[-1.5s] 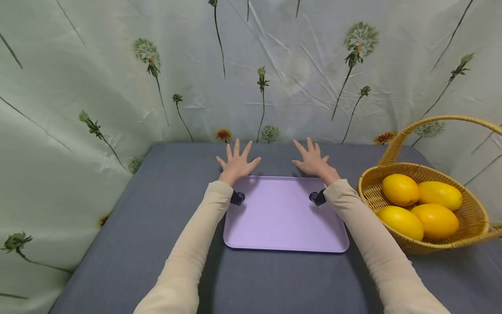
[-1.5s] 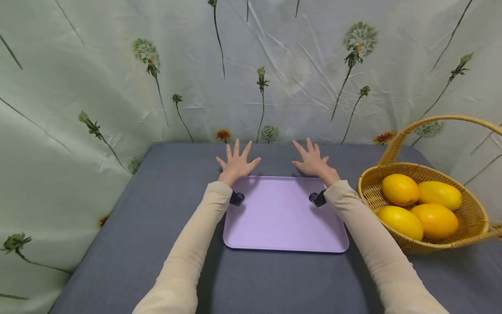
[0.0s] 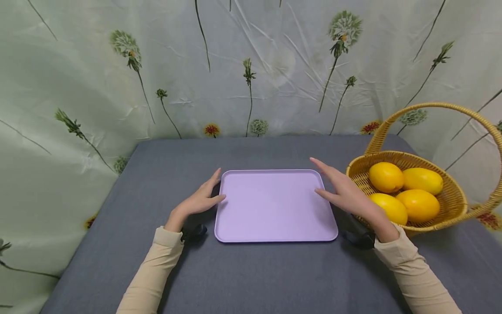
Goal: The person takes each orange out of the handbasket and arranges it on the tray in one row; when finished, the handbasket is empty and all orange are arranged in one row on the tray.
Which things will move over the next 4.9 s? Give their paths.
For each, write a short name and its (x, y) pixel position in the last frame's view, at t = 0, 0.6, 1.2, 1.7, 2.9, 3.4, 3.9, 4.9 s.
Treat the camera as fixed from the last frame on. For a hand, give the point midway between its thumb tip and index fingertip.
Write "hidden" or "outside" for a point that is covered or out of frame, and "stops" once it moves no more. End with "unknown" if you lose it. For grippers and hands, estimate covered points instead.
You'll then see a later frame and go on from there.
yellow-orange oval fruit: (389, 209) (389, 209) (389, 209) (387, 208) (379, 192) (377, 181) (367, 173) (303, 171)
left hand: (220, 183) (219, 198) unknown
right hand: (312, 176) (362, 187) (377, 207) (374, 197) (371, 187) (373, 174) (369, 165) (302, 162)

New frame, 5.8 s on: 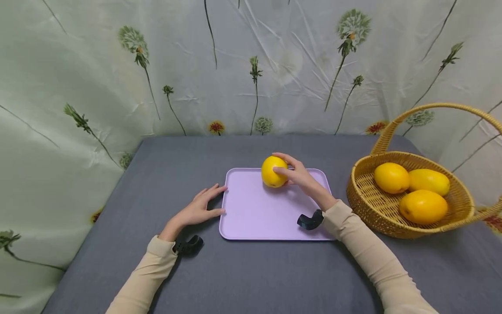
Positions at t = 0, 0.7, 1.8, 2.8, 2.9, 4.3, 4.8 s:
yellow-orange oval fruit: (275, 172) (254, 172) (241, 172) (235, 172) stops
right hand: (271, 161) (251, 162) (235, 162) (230, 161) (230, 162) (275, 162) (298, 163)

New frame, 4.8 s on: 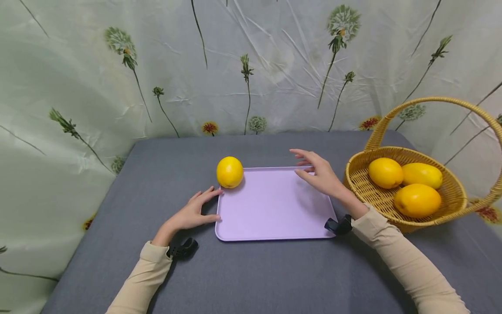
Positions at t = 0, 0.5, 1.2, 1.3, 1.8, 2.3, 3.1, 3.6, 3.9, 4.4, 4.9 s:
yellow-orange oval fruit: (386, 173) (386, 173) (386, 173) (386, 173) (386, 173) (383, 171) (382, 168) (380, 169) (378, 168) (373, 165) (374, 160)
right hand: (291, 161) (315, 158) (360, 154) (363, 154) (378, 154) (383, 160) (379, 162) (377, 164) (375, 163) (373, 159) (374, 154)

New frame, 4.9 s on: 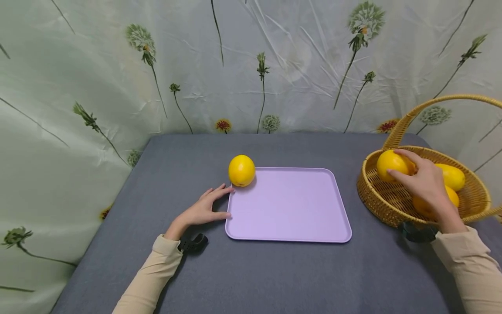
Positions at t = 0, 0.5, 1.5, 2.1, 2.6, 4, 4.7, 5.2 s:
yellow-orange oval fruit: (394, 166) (392, 163) (365, 158) (341, 159) (323, 160) (286, 168) (273, 172) (269, 172)
right hand: (393, 159) (392, 158) (366, 153) (342, 155) (323, 156) (284, 162) (270, 167) (266, 166)

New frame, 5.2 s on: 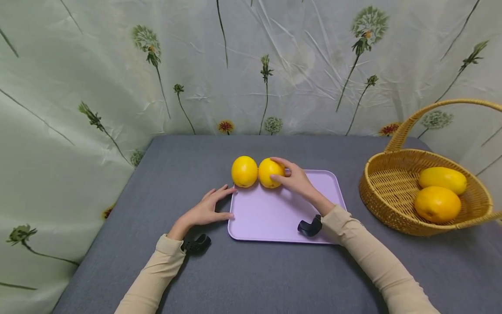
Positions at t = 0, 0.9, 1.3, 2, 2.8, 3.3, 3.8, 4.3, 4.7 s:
yellow-orange oval fruit: (437, 204) (437, 204) (437, 204) (437, 204) (437, 204) (437, 204) (432, 202) (421, 203) (421, 203)
right hand: (269, 167) (285, 167) (304, 167) (347, 170) (393, 173) (419, 176) (420, 184) (411, 192) (411, 197)

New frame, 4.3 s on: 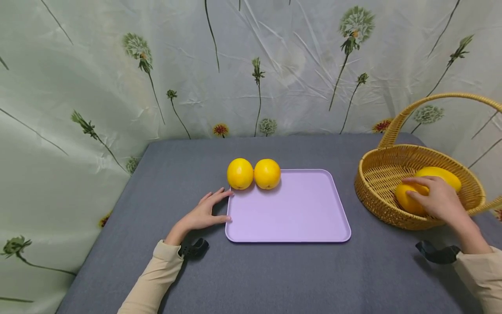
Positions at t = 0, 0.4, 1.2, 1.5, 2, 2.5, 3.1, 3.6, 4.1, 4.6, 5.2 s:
yellow-orange oval fruit: (415, 197) (414, 197) (401, 183) (396, 179) (391, 173) (388, 170) (375, 163) (348, 163) (321, 169) (305, 174) (298, 175)
right hand: (405, 187) (405, 192) (399, 175) (395, 172) (393, 165) (391, 164) (377, 156) (350, 155) (322, 161) (306, 165) (298, 167)

